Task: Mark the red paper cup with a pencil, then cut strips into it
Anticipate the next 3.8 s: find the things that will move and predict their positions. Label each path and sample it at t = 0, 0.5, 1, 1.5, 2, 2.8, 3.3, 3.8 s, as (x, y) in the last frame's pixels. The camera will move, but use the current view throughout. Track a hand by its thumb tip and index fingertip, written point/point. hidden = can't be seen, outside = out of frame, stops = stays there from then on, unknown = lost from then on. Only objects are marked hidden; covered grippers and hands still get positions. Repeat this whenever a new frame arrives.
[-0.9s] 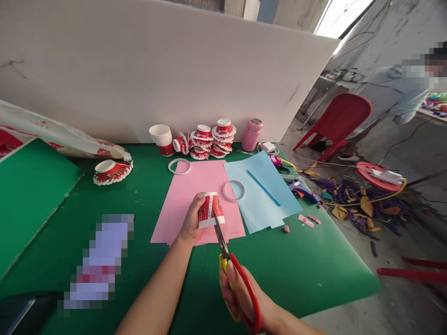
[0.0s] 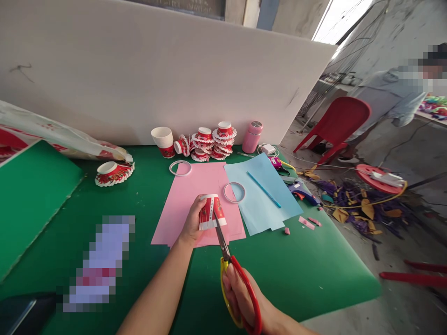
right hand: (228, 260)/(228, 293) (230, 259)/(223, 287) (229, 260)/(225, 292) (230, 260)/(225, 291) (234, 260)/(223, 285) stops

